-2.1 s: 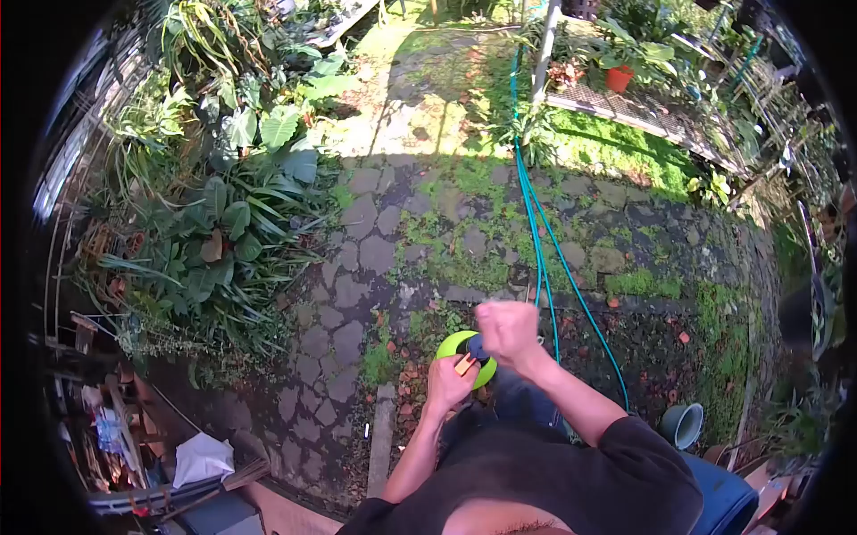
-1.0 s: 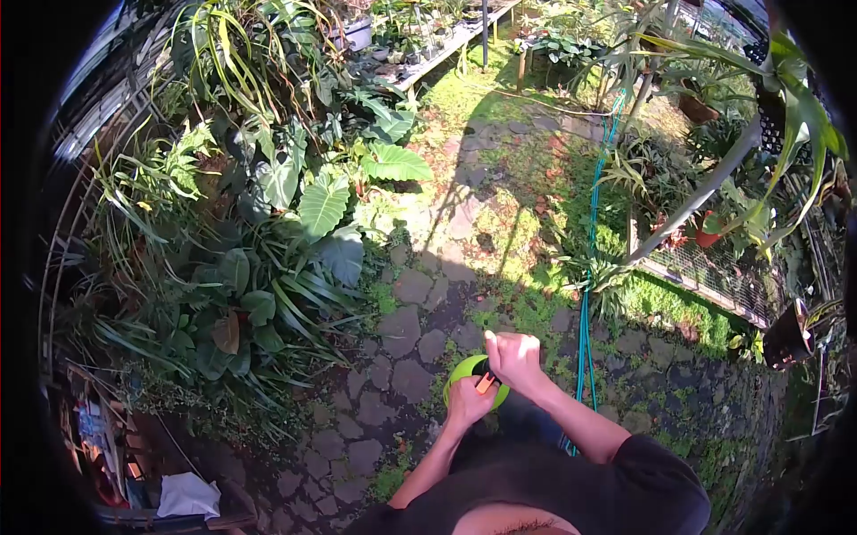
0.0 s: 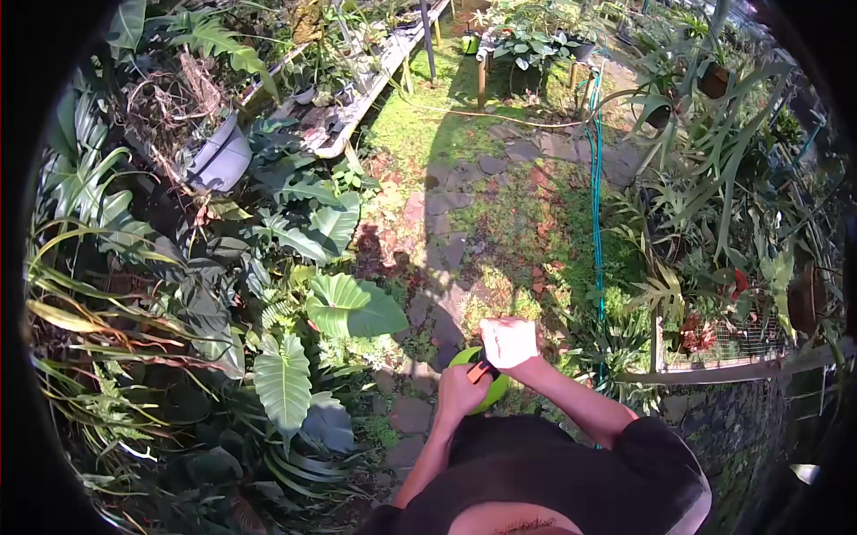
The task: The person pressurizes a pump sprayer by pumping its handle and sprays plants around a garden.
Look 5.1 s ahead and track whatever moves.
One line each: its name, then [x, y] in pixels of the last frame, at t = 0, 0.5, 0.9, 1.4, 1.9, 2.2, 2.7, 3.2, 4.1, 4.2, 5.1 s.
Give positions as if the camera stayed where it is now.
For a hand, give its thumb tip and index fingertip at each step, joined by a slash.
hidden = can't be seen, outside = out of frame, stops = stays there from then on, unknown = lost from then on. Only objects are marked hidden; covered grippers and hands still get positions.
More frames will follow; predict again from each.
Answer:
green pump sprayer: [478, 373] [450, 194] [489, 103] [525, 70] [551, 47] [579, 44] [610, 47] [625, 41] [644, 45] [644, 40] [633, 23]
left hand: [488, 373]/[481, 378] [467, 208]/[458, 214] [488, 128]/[488, 127] [526, 86]/[520, 90] [550, 62]/[545, 64] [576, 55]/[573, 56] [609, 56]/[609, 57] [625, 49]/[625, 50] [646, 50]/[644, 51] [646, 48]/[644, 49] [633, 26]/[632, 27]
right hand: [483, 323]/[494, 339] [480, 154]/[482, 170] [510, 61]/[514, 71] [536, 44]/[543, 53] [571, 28]/[573, 35] [590, 30]/[593, 35] [623, 37]/[624, 39] [638, 33]/[640, 37] [648, 35]/[651, 40] [650, 30]/[653, 35] [630, 15]/[633, 20]

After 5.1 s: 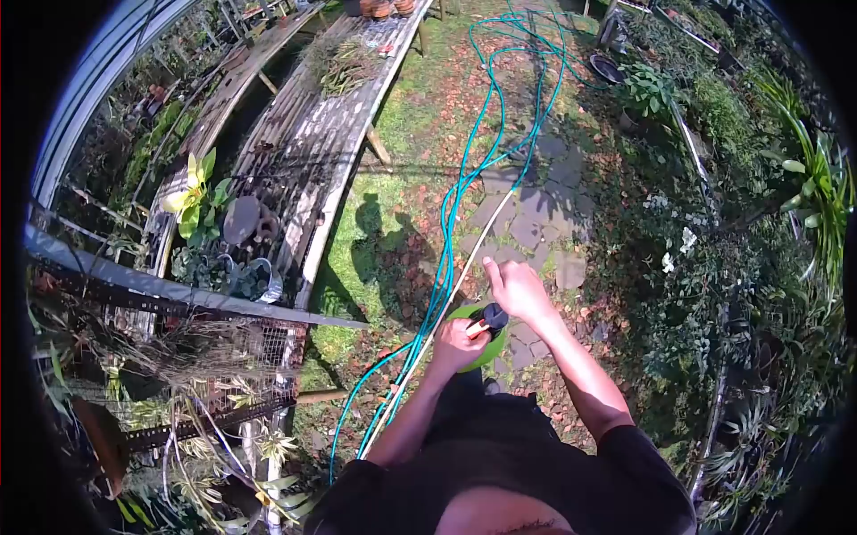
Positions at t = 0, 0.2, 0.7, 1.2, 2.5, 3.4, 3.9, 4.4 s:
green pump sprayer: [479, 330] [488, 251] [504, 99] [539, 27] outside outside outside outside
left hand: [484, 337]/[476, 336] [496, 261]/[486, 265] [512, 112]/[505, 117] [542, 39]/[540, 39] outside outside outside outside
right hand: [489, 260]/[505, 288] [503, 179]/[518, 210] [517, 62]/[526, 83] [540, 1]/[548, 15] outside outside outside outside

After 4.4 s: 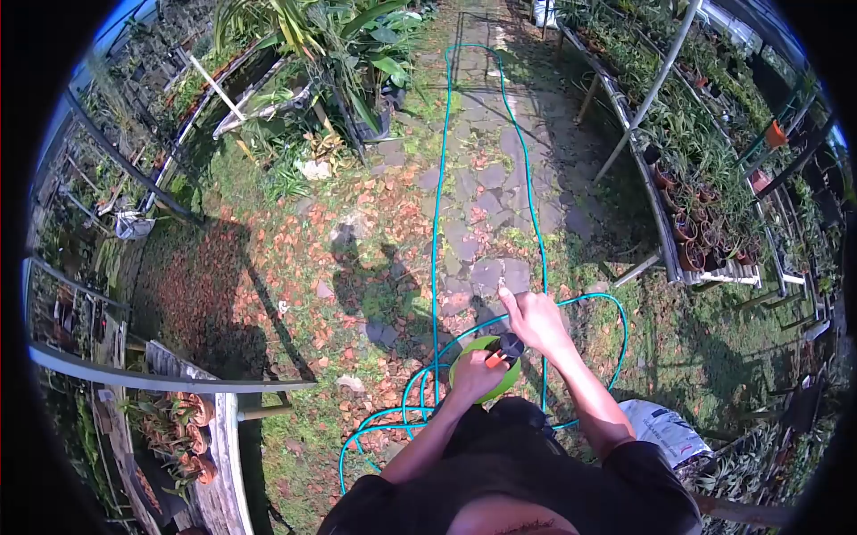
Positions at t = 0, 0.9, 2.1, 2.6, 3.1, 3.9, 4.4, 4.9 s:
green pump sprayer: [490, 362] [492, 85] [461, 25] [469, 4] outside outside outside outside
left hand: [508, 360]/[498, 364] [496, 102]/[490, 108] [464, 30]/[461, 34] [473, 9]/[471, 11] outside outside outside outside
right hand: [504, 291]/[522, 319] [500, 37]/[512, 56] [462, 9]/[465, 14] outside outside outside outside outside

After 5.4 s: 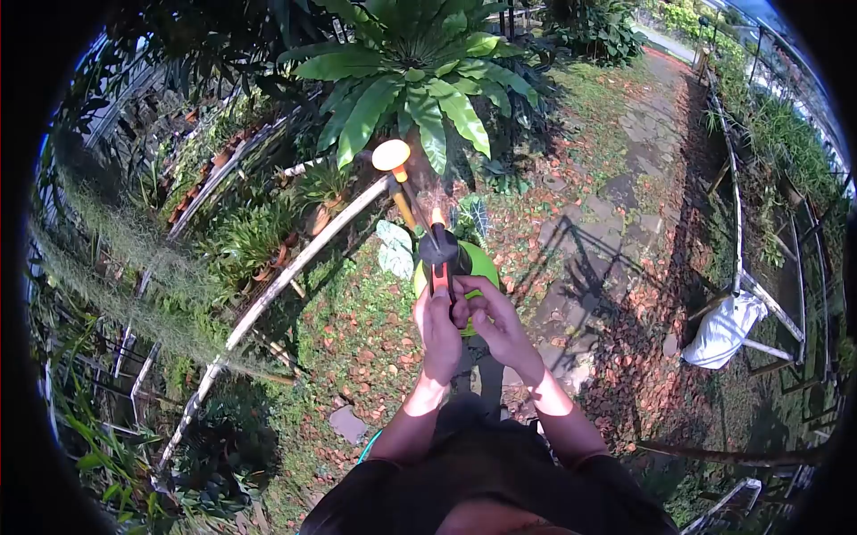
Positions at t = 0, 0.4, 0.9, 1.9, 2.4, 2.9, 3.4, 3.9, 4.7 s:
green pump sprayer: [449, 265] [503, 168] [550, 100] [598, 88] [602, 92] [626, 72] [633, 38] [616, 37] [648, 49]
left hand: [439, 286]/[459, 294] [508, 170]/[522, 182] [553, 104]/[561, 112] [605, 80]/[604, 90] [611, 86]/[610, 93] [607, 101]/[613, 117] [618, 47]/[623, 52] [609, 46]/[615, 49] [643, 60]/[647, 65]
right hand: [466, 314]/[457, 285] [531, 195]/[514, 176] [575, 113]/[558, 106] [601, 89]/[596, 93] [606, 99]/[603, 102] [630, 72]/[628, 73] [642, 31]/[637, 33] [623, 31]/[621, 33] [656, 42]/[656, 44]

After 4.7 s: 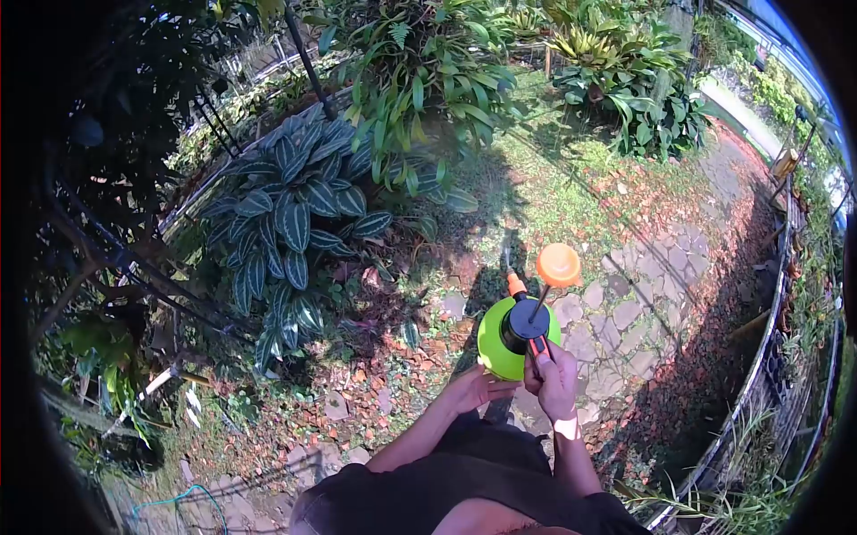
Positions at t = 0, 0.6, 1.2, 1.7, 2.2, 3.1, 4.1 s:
green pump sprayer: [520, 334] [548, 283] [588, 164] [612, 172] [625, 110] [598, 94] [537, 45]
left hand: [483, 357]/[509, 363] [506, 301]/[532, 307] [548, 195]/[559, 201] [603, 204]/[608, 206] [614, 146]/[598, 148] [589, 119]/[589, 128] [530, 73]/[518, 75]
right hand: [539, 355]/[528, 365] [578, 278]/[574, 290] [633, 143]/[620, 155] [635, 147]/[637, 157] [663, 87]/[660, 103] [619, 74]/[621, 84] [567, 32]/[565, 40]

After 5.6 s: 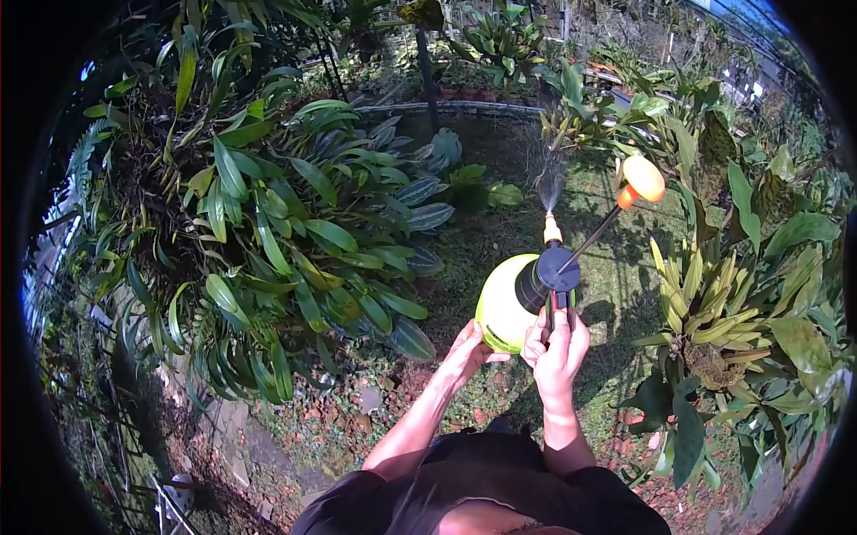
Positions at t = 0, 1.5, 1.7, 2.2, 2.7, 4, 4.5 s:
green pump sprayer: [526, 297] [396, 299] [434, 306] [488, 314] [472, 323] [515, 259] [574, 240]
left hand: [478, 326]/[493, 317] [369, 337]/[389, 311] [397, 337]/[417, 317] [437, 334]/[453, 320] [428, 351]/[442, 348] [474, 264]/[492, 273] [533, 243]/[553, 256]
right hand: [563, 308]/[542, 323] [400, 374]/[390, 374] [436, 363]/[420, 367] [497, 380]/[476, 381] [475, 345]/[461, 355] [517, 257]/[506, 265] [557, 240]/[554, 225]

